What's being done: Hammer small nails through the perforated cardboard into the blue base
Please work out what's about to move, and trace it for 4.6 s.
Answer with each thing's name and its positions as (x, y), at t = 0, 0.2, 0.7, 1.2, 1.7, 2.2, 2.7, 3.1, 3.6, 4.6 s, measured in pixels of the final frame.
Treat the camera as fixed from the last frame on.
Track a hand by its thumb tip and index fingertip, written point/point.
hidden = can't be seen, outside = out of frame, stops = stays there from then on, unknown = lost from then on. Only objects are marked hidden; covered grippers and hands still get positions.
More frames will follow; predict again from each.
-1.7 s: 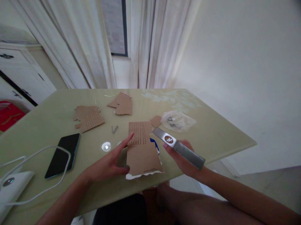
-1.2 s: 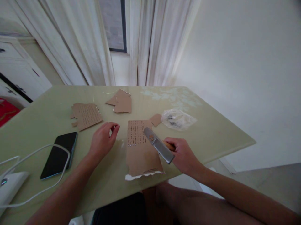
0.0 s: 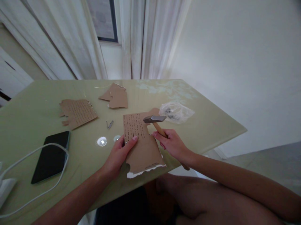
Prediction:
hammer with wooden handle: (159, 128) (161, 127) (164, 127) (162, 127) (161, 127) (160, 127) (156, 130) (157, 130) (156, 131) (154, 134)
small metal nail: hidden hidden hidden hidden hidden hidden (108, 124) (112, 119) (133, 133) (136, 135)
left hand: (140, 135)/(138, 136) (135, 132)/(136, 131) (140, 139)/(137, 136) (140, 138)/(138, 135) (135, 132)/(133, 130) (109, 123)/(105, 123) (107, 125)/(107, 126) (114, 119)/(116, 117) (132, 135)/(133, 135) (134, 135)/(135, 135)
right hand: (152, 132)/(161, 142) (153, 131)/(158, 141) (157, 131)/(155, 138) (152, 140)/(157, 142) (151, 139)/(159, 139) (154, 134)/(163, 141) (151, 138)/(161, 144) (153, 137)/(162, 144) (153, 137)/(162, 145) (150, 140)/(160, 148)

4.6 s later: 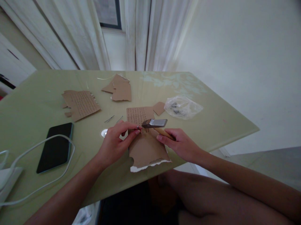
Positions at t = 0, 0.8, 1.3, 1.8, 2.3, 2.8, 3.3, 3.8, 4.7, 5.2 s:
hammer with wooden handle: (159, 129) (159, 117) (157, 118) (156, 120) (153, 128) (155, 123) (159, 122) (164, 121) (161, 124) (161, 124)
small metal nail: hidden hidden hidden hidden hidden hidden (112, 119) (138, 124) (143, 130) (144, 131)
left hand: (138, 130)/(140, 130) (140, 132)/(141, 133) (141, 131)/(142, 132) (140, 134)/(142, 133) (144, 139)/(141, 131) (129, 124)/(128, 119) (110, 120)/(109, 122) (136, 123)/(135, 123) (141, 130)/(142, 129) (141, 131)/(144, 131)
right hand: (156, 135)/(166, 145) (159, 124)/(176, 137) (160, 125)/(174, 136) (158, 128)/(172, 138) (157, 132)/(169, 141) (157, 129)/(171, 138) (160, 128)/(175, 138) (165, 127)/(180, 138) (163, 130)/(177, 139) (163, 129)/(176, 138)

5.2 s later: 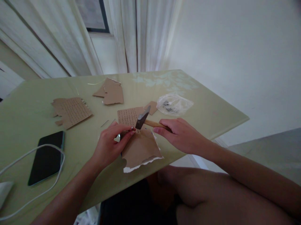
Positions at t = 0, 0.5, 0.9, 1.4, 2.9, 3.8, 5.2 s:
hammer with wooden handle: (151, 123) (150, 119) (151, 117) (152, 113) (149, 121) (156, 133) (160, 144)
small metal nail: (104, 123) (104, 123) (104, 123) (104, 123) (104, 123) hidden (138, 130)
left hand: (132, 132)/(135, 131) (134, 133)/(136, 133) (135, 132)/(137, 132) (134, 133)/(137, 133) (139, 139)/(135, 128) (110, 118)/(108, 117) (137, 129)/(136, 129)
right hand: (153, 128)/(166, 135) (153, 124)/(168, 132) (153, 124)/(173, 133) (153, 121)/(169, 132) (151, 127)/(165, 134) (159, 137)/(173, 142) (161, 148)/(175, 150)

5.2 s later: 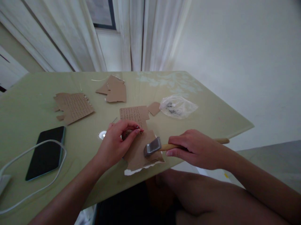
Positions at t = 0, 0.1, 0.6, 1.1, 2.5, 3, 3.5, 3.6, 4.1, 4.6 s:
hammer with wooden handle: (163, 147) (163, 147) (162, 147) (160, 142) (155, 121) (155, 121) (159, 139) (159, 141) (161, 149) (161, 148)
small metal nail: (114, 120) (114, 120) (114, 120) (114, 120) (114, 120) (114, 120) (112, 116) (112, 115) (110, 111) (141, 128)
left hand: (140, 129)/(139, 130) (139, 130)/(139, 130) (140, 131)/(140, 131) (140, 131)/(142, 132) (143, 134)/(142, 133) (146, 139)/(141, 128) (119, 115)/(123, 116) (115, 115)/(114, 116) (109, 114)/(109, 112) (141, 130)/(140, 130)
right hand: (164, 152)/(178, 154) (163, 152)/(177, 154) (162, 151)/(176, 154) (160, 146)/(176, 150) (158, 127)/(173, 136) (156, 128)/(169, 137) (161, 142)/(176, 147) (162, 146)/(176, 150) (163, 153)/(176, 155) (162, 154)/(176, 156)

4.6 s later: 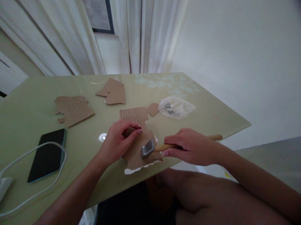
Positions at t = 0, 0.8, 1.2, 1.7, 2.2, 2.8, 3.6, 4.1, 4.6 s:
hammer with wooden handle: (159, 148) (161, 147) (161, 147) (160, 146) (161, 115) (158, 118) (156, 121) (162, 119) (158, 127)
left hand: (140, 131)/(139, 130) (141, 131)/(141, 131) (140, 131)/(141, 131) (141, 132)/(143, 132) (141, 132)/(143, 133) (142, 133)/(144, 134) (147, 139)/(142, 128) stops
right hand: (161, 153)/(174, 155) (160, 152)/(174, 154) (160, 153)/(174, 155) (160, 151)/(174, 153) (161, 123)/(177, 135) (159, 124)/(175, 133) (156, 128)/(170, 135) (162, 125)/(177, 134) (158, 131)/(171, 138)

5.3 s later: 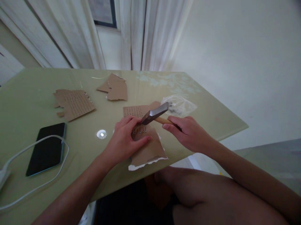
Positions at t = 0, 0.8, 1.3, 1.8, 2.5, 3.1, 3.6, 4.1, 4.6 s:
hammer with wooden handle: (160, 119) (154, 128) (150, 129) (160, 96) (161, 109) (179, 120) stops
perforated cardboard with white torn edge: (143, 135) (144, 134) (143, 133) (143, 135) (142, 134) (139, 121) (152, 119) (151, 123) (149, 125)
blue plastic basket base: hidden hidden (134, 160) (132, 159) (138, 153) stops
left hand: (149, 135)/(145, 123) (148, 135)/(140, 110) (147, 134)/(135, 108) (146, 134)/(129, 108) (135, 127)/(136, 112) unknown
right hand: (160, 125)/(173, 133) (153, 132)/(164, 137) (149, 132)/(162, 137) (162, 99)/(160, 107) (163, 112)/(162, 109) (145, 121)/(139, 118) (154, 118)/(148, 114) (152, 122)/(146, 118) (154, 122)/(148, 119)

